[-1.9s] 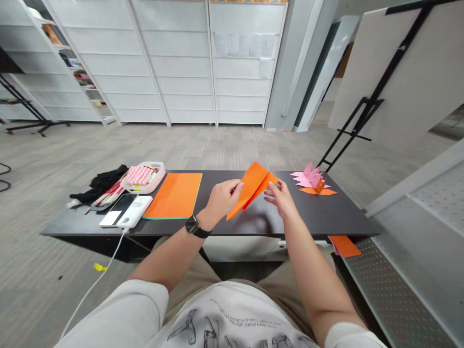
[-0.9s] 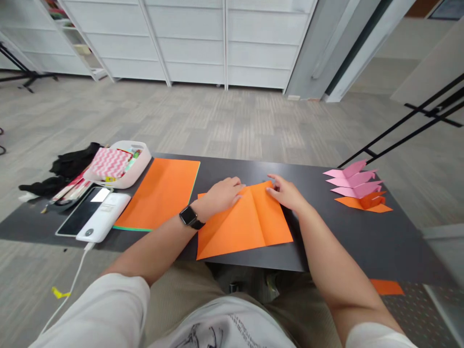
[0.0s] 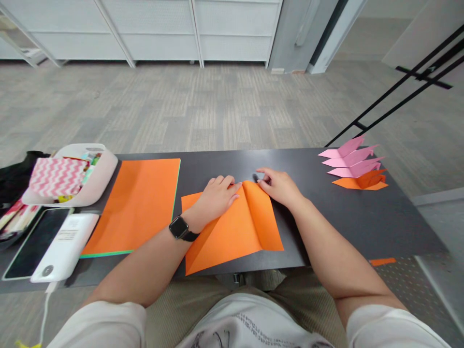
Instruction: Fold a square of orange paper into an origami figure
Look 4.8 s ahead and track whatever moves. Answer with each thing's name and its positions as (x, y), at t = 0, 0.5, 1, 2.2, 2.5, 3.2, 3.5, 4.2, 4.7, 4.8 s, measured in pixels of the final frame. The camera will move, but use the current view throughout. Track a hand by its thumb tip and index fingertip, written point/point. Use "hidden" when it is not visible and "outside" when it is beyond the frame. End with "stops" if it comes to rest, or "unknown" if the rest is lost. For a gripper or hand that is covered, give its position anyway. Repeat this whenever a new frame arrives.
left hand: (236, 196)/(241, 185) (236, 195)/(240, 184) (236, 195)/(240, 186) (238, 201)/(243, 189) stops
right hand: (260, 182)/(254, 174) (264, 184)/(256, 178) (263, 183)/(256, 178) (265, 185)/(259, 179) (266, 186)/(260, 180) (263, 180)/(261, 169) stops

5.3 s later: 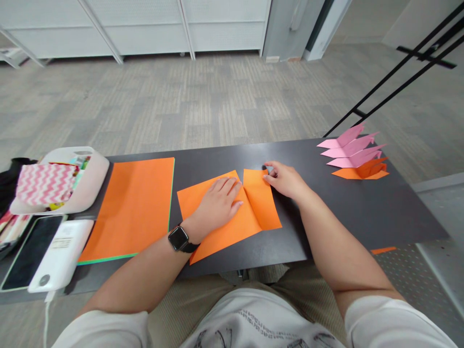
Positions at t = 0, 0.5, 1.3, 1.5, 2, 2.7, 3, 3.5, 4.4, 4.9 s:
orange origami paper sheet: (223, 222) (222, 217) (220, 214) (220, 213) (219, 209) (217, 206) (218, 206) (216, 202) (213, 198) (211, 195)
narrow orange paper strip: (262, 199) (262, 197) (263, 198) (262, 198) (261, 194) (262, 192) (264, 192) (259, 188) (259, 182) (255, 179)

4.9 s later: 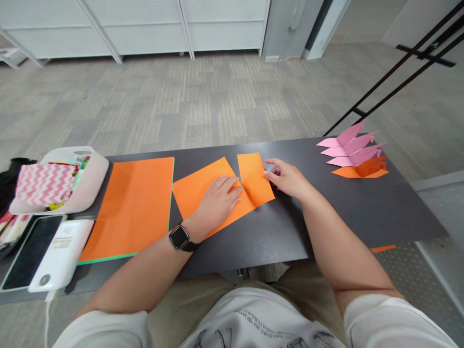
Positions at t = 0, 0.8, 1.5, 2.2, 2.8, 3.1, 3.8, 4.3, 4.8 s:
orange origami paper sheet: (211, 194) (211, 194) (210, 192) (211, 187) (211, 184) (210, 184) stops
right hand: (265, 173)/(263, 163) (270, 179)/(265, 167) (266, 177)/(264, 164) (270, 180)/(265, 169) (269, 178)/(265, 166) (271, 182)/(264, 172) stops

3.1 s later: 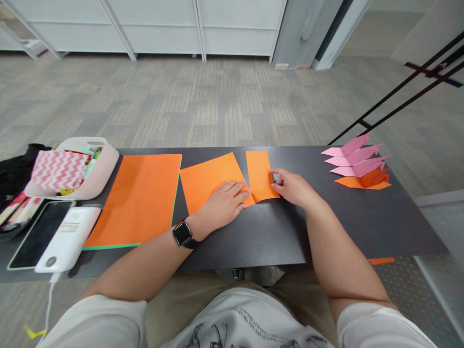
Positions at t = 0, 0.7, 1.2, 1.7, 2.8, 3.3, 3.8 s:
orange origami paper sheet: (215, 183) (214, 181) (213, 180) (214, 180) (219, 180) (220, 194) (220, 194)
narrow orange paper strip: (261, 176) (261, 175) (260, 173) (263, 174) (270, 169) (307, 204) (325, 250)
left hand: (246, 204)/(251, 195) (244, 203)/(250, 197) (245, 201)/(252, 198) (245, 202)/(252, 196) (249, 208)/(255, 201) (257, 198)/(248, 160) (294, 246)/(283, 219)
right hand: (275, 186)/(268, 175) (274, 183)/(271, 174) (273, 186)/(269, 173) (275, 184)/(271, 174) (288, 179)/(285, 174) (327, 192)/(314, 191) (371, 255)/(364, 223)

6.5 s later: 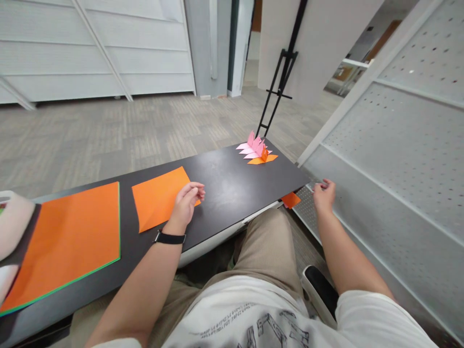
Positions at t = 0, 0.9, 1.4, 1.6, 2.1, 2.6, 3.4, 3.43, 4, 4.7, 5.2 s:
orange origami paper sheet: (161, 197) (182, 197) (184, 200) (184, 200) (182, 197) (181, 199) (179, 196) (179, 196) (181, 181) (176, 184) (179, 188)
left hand: (199, 189)/(202, 188) (184, 206)/(185, 195) (184, 190)/(187, 186) (183, 190)/(187, 186) (170, 214)/(175, 209) (152, 242)/(157, 241) (187, 220)/(190, 216) (187, 220)/(190, 215) (162, 195)/(166, 179) (148, 186)/(141, 178) (171, 201)/(172, 191)
right hand: (316, 182)/(323, 179) (192, 188)/(189, 184) (194, 188)/(189, 183) (192, 189)/(189, 183) (192, 189)/(189, 182) (192, 189)/(189, 183) (195, 180)/(191, 177) (195, 180)/(191, 177) (212, 154)/(205, 155) (199, 169)/(199, 158) (194, 183)/(191, 179)

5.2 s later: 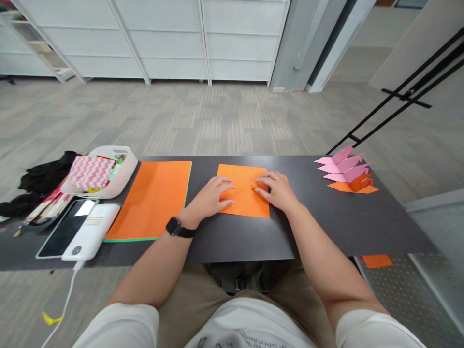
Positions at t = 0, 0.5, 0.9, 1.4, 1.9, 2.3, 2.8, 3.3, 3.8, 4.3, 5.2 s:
orange origami paper sheet: (243, 189) (243, 190) (241, 184) (240, 181) (249, 188) (246, 193) (248, 198) (246, 203) stops
left hand: (232, 201)/(235, 190) (233, 213)/(238, 206) (230, 198)/(232, 201) (234, 206)/(231, 180) (224, 191)/(221, 177) (222, 194)/(222, 178) (244, 219)/(246, 205) (244, 216)/(243, 204) (240, 213)/(241, 209) stops
right hand: (258, 189)/(255, 182) (257, 192)/(253, 187) (271, 178)/(260, 182) (267, 188)/(269, 189) (271, 187)/(273, 181) (266, 189)/(266, 174) (268, 194)/(265, 182) (266, 198)/(262, 189) stops

